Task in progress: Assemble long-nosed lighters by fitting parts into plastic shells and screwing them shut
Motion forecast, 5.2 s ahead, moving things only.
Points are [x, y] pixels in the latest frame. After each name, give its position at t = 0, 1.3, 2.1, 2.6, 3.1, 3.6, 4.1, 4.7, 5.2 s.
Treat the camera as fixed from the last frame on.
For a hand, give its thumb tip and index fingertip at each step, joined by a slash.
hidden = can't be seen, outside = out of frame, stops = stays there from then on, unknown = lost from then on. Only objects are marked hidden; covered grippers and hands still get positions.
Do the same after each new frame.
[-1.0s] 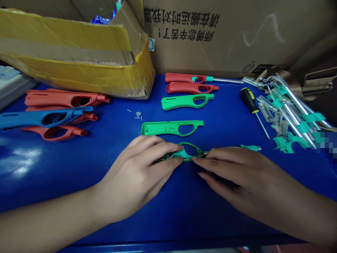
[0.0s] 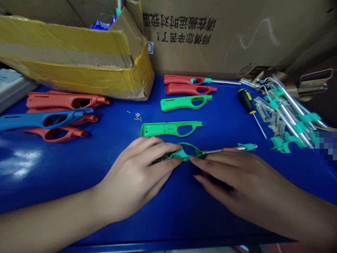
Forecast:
right hand: [200, 175]/[188, 166] [201, 172]/[189, 168] [201, 173]/[188, 166] [200, 175]/[188, 165] [200, 175]/[188, 166] [200, 178]/[188, 167] [200, 177]/[189, 168] [199, 177]/[187, 164] [209, 152]/[194, 144]

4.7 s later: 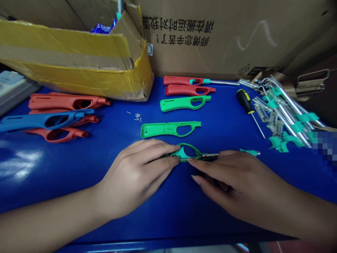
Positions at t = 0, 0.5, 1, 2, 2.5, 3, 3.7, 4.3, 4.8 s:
green lighter shell half: [170, 129] [170, 129] [173, 130] [185, 122] [184, 121] [195, 121] [186, 144] [182, 148] [183, 148]
teal nozzle collar: [251, 152] [251, 152] [251, 152] [251, 152] [251, 152] hidden hidden hidden [272, 150]
left hand: [173, 167]/[181, 161] [175, 167]/[185, 157] [167, 163]/[173, 160] [171, 157]/[177, 153] [172, 158]/[177, 150] [166, 160]/[171, 152] [170, 160]/[174, 140] [173, 161]/[178, 146] [171, 160]/[175, 145]
right hand: [198, 176]/[186, 164] [208, 151]/[193, 144] [206, 141]/[191, 135] [201, 170]/[182, 153] [202, 156]/[183, 143] [213, 132]/[213, 132] [202, 152]/[194, 136] [199, 155]/[192, 145] [197, 156]/[189, 143]

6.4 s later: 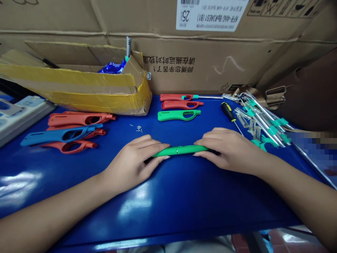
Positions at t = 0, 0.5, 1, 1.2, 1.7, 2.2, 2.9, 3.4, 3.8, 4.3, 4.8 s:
green lighter body with metal nozzle: [178, 152] [179, 154] [178, 153] [177, 158] [179, 161] [179, 162] [174, 143] [178, 146] stops
green lighter shell half: [178, 148] [179, 151] [178, 150] [177, 159] [179, 163] [179, 164] [174, 146] [178, 150] hidden hidden hidden
teal nozzle collar: [244, 143] [244, 141] [244, 138] [242, 138] [245, 147] [249, 148] hidden hidden [231, 140] [232, 139] [215, 140]
left hand: [168, 159]/[173, 149] [168, 161]/[173, 153] [172, 154]/[178, 148] [172, 168]/[179, 151] [176, 170]/[184, 158] [177, 169]/[184, 161] [165, 148]/[169, 144] [166, 155]/[176, 145] [164, 152]/[170, 142] [163, 152]/[170, 141] [166, 152]/[172, 141]
right hand: [196, 155]/[194, 150] [199, 155]/[196, 149] [195, 159]/[183, 145] [196, 158]/[184, 149] [191, 164]/[184, 162] [185, 167]/[184, 163] [198, 146]/[204, 148] [199, 149]/[205, 148] [215, 147]/[220, 141] [230, 142]/[228, 139] [220, 138]/[220, 142]

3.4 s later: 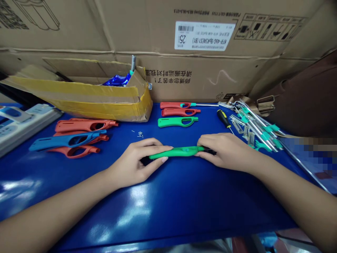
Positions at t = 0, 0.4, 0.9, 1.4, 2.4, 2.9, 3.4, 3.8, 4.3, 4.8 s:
green lighter body with metal nozzle: [176, 151] [174, 150] [175, 150] [175, 150] [173, 154] [176, 154] [178, 158] [181, 159] [174, 160] [176, 162]
black and yellow screwdriver: [227, 124] [227, 124] [227, 124] [227, 124] [227, 124] [227, 124] [221, 117] [215, 107] [150, 133] [150, 131]
teal nozzle collar: hidden [227, 145] [229, 144] [212, 145] [196, 147] [201, 149] [204, 153] [207, 155] hidden hidden
left hand: [166, 159]/[175, 149] [164, 156]/[169, 147] [163, 157]/[170, 146] [166, 156]/[171, 146] [165, 161]/[172, 151] [167, 160]/[174, 148] [162, 166]/[170, 152] [162, 165]/[168, 151] [166, 170]/[168, 159] [167, 172]/[171, 160]
right hand: [196, 153]/[203, 153] [212, 152]/[216, 146] [226, 147]/[224, 144] [216, 143]/[217, 147] [197, 148]/[195, 151] [201, 150]/[203, 147] [217, 119]/[219, 111] [212, 114]/[214, 100] [164, 139]/[162, 129] [169, 132]/[172, 125]

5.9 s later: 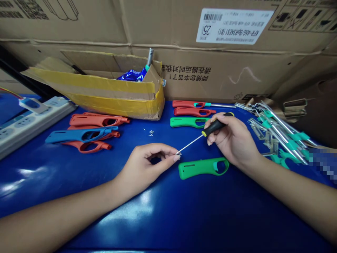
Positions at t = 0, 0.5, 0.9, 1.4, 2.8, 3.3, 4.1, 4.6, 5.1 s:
green lighter body with metal nozzle: [203, 168] [203, 168] [203, 168] [203, 168] [200, 169] [200, 169] [197, 172] [200, 171] [200, 171]
black and yellow screwdriver: [205, 133] [207, 135] [216, 139] [224, 148] [225, 151] [223, 151] [199, 165] [203, 160] [200, 158]
small silver screw: [177, 154] [177, 157] [179, 162] [182, 170] hidden hidden hidden hidden hidden
left hand: [179, 158]/[180, 157] [180, 160]/[179, 161] [180, 165]/[181, 166] [182, 173]/[185, 173] [185, 181]/[193, 164] [184, 182]/[192, 165] [184, 183]/[190, 169] [185, 183]/[192, 166] [185, 182]/[192, 165]
right hand: [216, 115]/[213, 123] [218, 117]/[220, 124] [220, 126]/[223, 128] [220, 153]/[216, 138] [211, 164]/[211, 140] [210, 164]/[211, 138] [189, 168]/[189, 138] [202, 170]/[199, 122] [204, 163]/[206, 113]

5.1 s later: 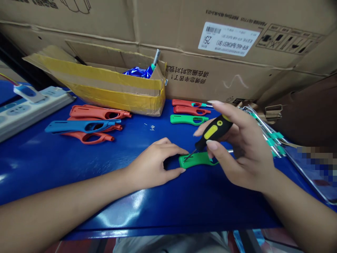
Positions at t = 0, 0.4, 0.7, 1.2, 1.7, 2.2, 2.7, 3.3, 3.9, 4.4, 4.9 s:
black and yellow screwdriver: [209, 136] [209, 140] [213, 149] [214, 143] [213, 140] [212, 139] [216, 148] [215, 145] [217, 146] [215, 148] [211, 139]
right hand: [205, 149]/[212, 105] [209, 152]/[217, 108] [207, 156]/[211, 124] [217, 146]/[216, 110] [215, 148]/[213, 107] [208, 149]/[211, 116] [205, 154]/[217, 125] [217, 158]/[223, 124] [211, 154]/[223, 127] [211, 154]/[224, 126] [221, 142]/[217, 113]

